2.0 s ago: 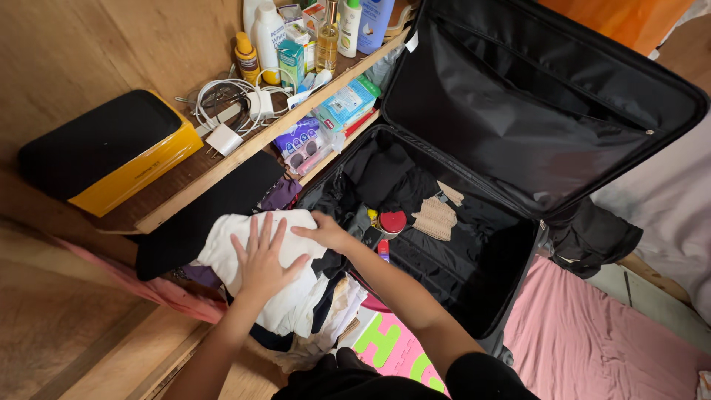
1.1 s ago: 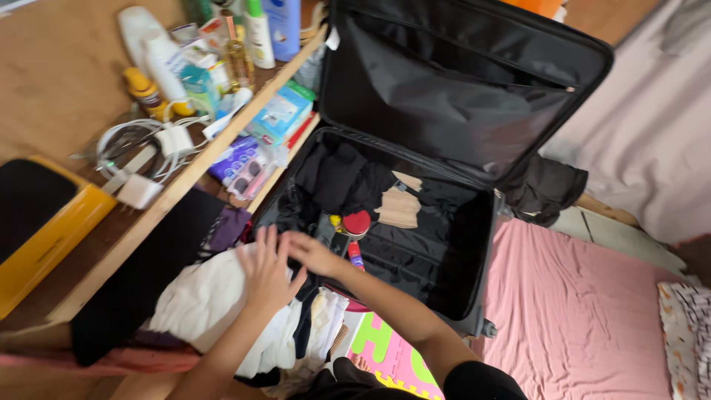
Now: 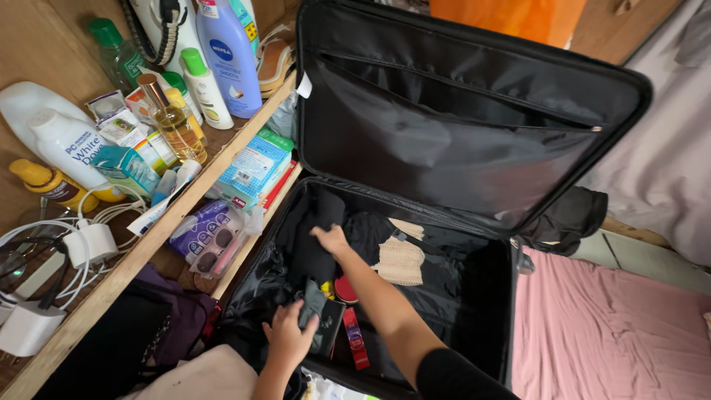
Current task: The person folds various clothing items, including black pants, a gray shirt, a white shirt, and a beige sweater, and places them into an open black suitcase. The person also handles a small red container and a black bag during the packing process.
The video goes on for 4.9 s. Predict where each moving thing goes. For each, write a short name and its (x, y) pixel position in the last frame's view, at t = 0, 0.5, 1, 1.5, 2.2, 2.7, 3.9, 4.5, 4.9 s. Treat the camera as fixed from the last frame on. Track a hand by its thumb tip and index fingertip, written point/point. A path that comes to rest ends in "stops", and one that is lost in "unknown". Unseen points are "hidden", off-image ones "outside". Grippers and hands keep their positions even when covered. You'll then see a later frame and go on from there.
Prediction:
black collared shirt: (318, 236) (384, 254) (482, 347) (487, 352) (468, 389) outside outside outside outside
left hand: (314, 316)/(299, 300) (319, 263)/(316, 263) (363, 295)/(395, 310) (442, 338)/(425, 292) (423, 359)/(420, 320) (477, 290)/(481, 267) (378, 285)/(356, 247) (450, 276)/(420, 235) (372, 330)/(371, 308)
right hand: (315, 231)/(330, 227) (443, 265)/(417, 235) (470, 377)/(483, 373) (462, 368)/(473, 337) (523, 303)/(485, 285) (484, 316)/(475, 294) (608, 301)/(602, 284) outside (614, 388)/(592, 365)

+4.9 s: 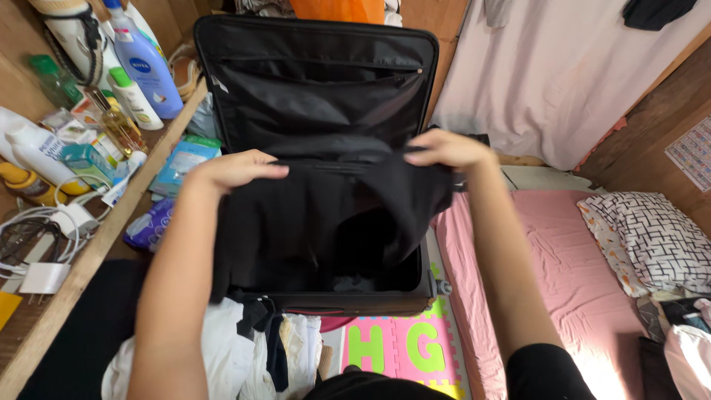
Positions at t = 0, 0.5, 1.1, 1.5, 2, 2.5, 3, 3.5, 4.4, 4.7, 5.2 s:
black collared shirt: (328, 217) (351, 205) (334, 207) (342, 175) (358, 148) (362, 158) (411, 157) (426, 158) (349, 201) (367, 241) (360, 252)
left hand: (282, 169)/(285, 171) (353, 153)/(348, 141) (329, 171)/(338, 156) (320, 174)/(302, 151) (333, 208)/(314, 178) (299, 211)/(286, 213) (383, 263)/(377, 262) (388, 241)/(386, 235) (243, 217)/(248, 209) (307, 224)/(307, 222) (346, 246)/(347, 246)
right hand: (410, 157)/(407, 158) (347, 142)/(341, 135) (357, 184)/(349, 163) (330, 128)/(329, 110) (368, 100)/(371, 94) (406, 95)/(400, 81) (437, 88)/(431, 67) (437, 82)/(440, 61) (425, 165)/(415, 160) (384, 205)/(373, 211) (348, 208)/(362, 203)

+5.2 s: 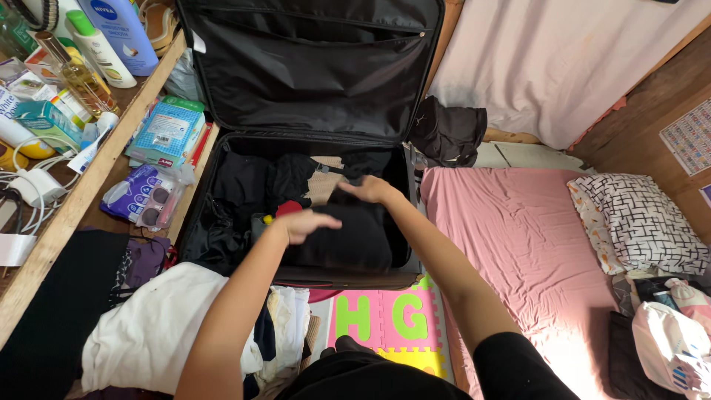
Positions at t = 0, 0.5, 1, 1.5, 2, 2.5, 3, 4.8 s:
black collared shirt: (350, 233) (342, 203) (303, 205) (318, 196) (315, 204) (285, 215) (274, 226) (166, 261)
left hand: (336, 227)/(337, 226) (303, 162)/(301, 161) (296, 191)/(326, 176) (263, 187)/(291, 171) (273, 181)/(301, 175) (260, 197)/(288, 188) (283, 203)/(276, 185) (35, 327)/(50, 284)
right hand: (340, 187)/(355, 182) (344, 161)/(346, 149) (282, 178)/(284, 176) (321, 161)/(335, 146) (314, 201)/(308, 186) (318, 197)/(296, 189) (295, 179)/(284, 187) (147, 234)/(128, 245)

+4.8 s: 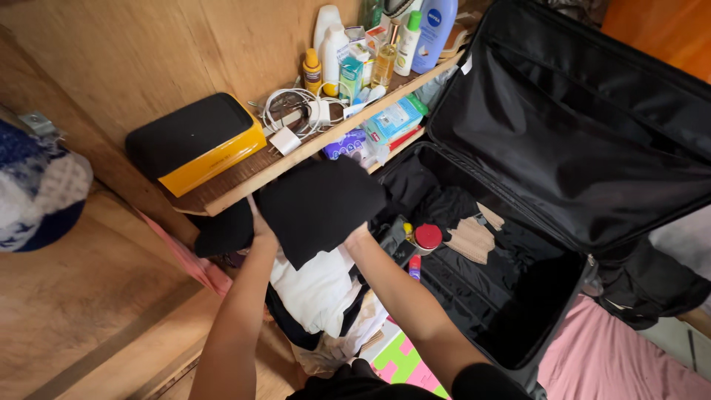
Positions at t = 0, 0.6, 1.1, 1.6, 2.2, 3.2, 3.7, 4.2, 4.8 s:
black collared shirt: (320, 207) (299, 191) (297, 191) (292, 189) (304, 178) stops
black pants: (447, 208) (447, 208) (447, 208) (447, 208) (447, 208) (460, 206) (516, 200) (574, 202) (571, 224)
left hand: (246, 193)/(270, 174) (307, 214)/(304, 189) (298, 197)/(307, 169) (302, 210)/(285, 166) (335, 209)/(332, 178) (437, 233)/(435, 205) (501, 177)/(497, 154) (568, 120)/(574, 119) (538, 79)/(528, 83)
right hand: (340, 189)/(324, 185) (292, 164)/(273, 167) (324, 164)/(326, 151) (317, 171)/(332, 165) (348, 187)/(351, 174) (464, 201)/(463, 200) (556, 172)/(545, 188) (641, 210)/(660, 202) outside

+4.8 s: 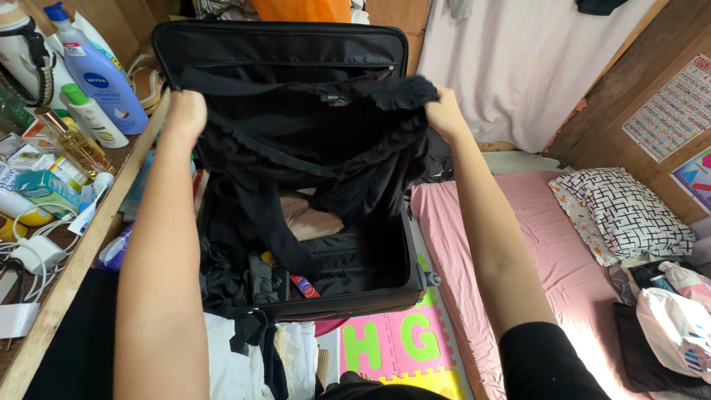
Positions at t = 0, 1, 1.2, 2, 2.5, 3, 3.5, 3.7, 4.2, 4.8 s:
black pants: (311, 150) (315, 208) (311, 186) (309, 210) (289, 191) (303, 178) (328, 171) (324, 184) (321, 198) (326, 233)
left hand: (185, 73)/(187, 79) (199, 177)/(194, 158) (190, 143)/(192, 134) (210, 141)/(217, 157) (282, 140)/(283, 126) (266, 167)/(264, 157) (290, 151)/(292, 152) (310, 169)/(316, 158) (271, 148)/(295, 155) (309, 210)/(310, 200)
right hand: (421, 95)/(414, 93) (414, 145)/(408, 139) (404, 122)/(398, 123) (360, 129)/(355, 135) (286, 136)/(287, 110) (285, 112)/(279, 100) (328, 111)/(334, 101) (313, 123)/(311, 122) (339, 210)/(321, 190) (303, 201)/(318, 199)

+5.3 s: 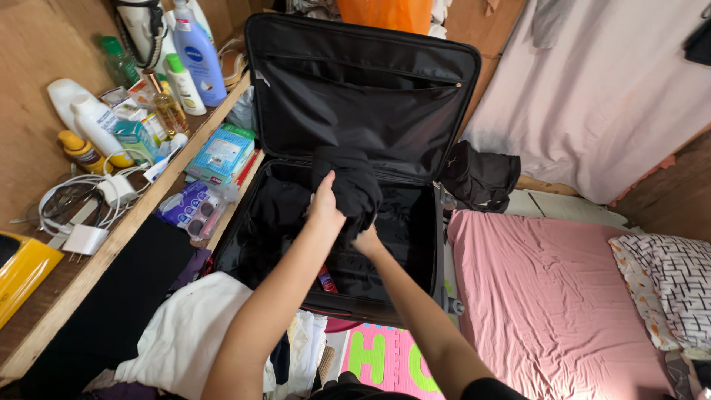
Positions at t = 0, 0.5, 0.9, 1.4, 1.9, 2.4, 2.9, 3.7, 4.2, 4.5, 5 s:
black pants: (349, 194) (299, 212) (201, 292) (187, 317) (179, 302) stops
beige knit sweater: (329, 211) (329, 211) (329, 211) (329, 211) (329, 211) (329, 211) (344, 205) (350, 192) (338, 203) (349, 211) (366, 207)
floral patterned garment: hidden hidden hidden hidden hidden hidden hidden (381, 226) (385, 279) stops
left hand: (330, 171)/(340, 173) (249, 223)/(263, 212) (169, 259)/(155, 238) (204, 291)/(181, 265) (225, 282)/(209, 253) (312, 264)/(307, 250) (320, 264)/(317, 253) (366, 183)/(362, 170) (328, 151)/(348, 160) (317, 153)/(335, 159) (353, 159)/(356, 162)
right hand: (341, 225)/(358, 199) (329, 182)/(302, 186) (213, 250)/(187, 262) (213, 287)/(207, 276) (274, 270)/(254, 253) (354, 227)/(361, 226) (357, 214)/(367, 216) (370, 183)/(370, 170) (379, 215)/(383, 199) (377, 173)/(361, 165) (373, 159)/(385, 127)

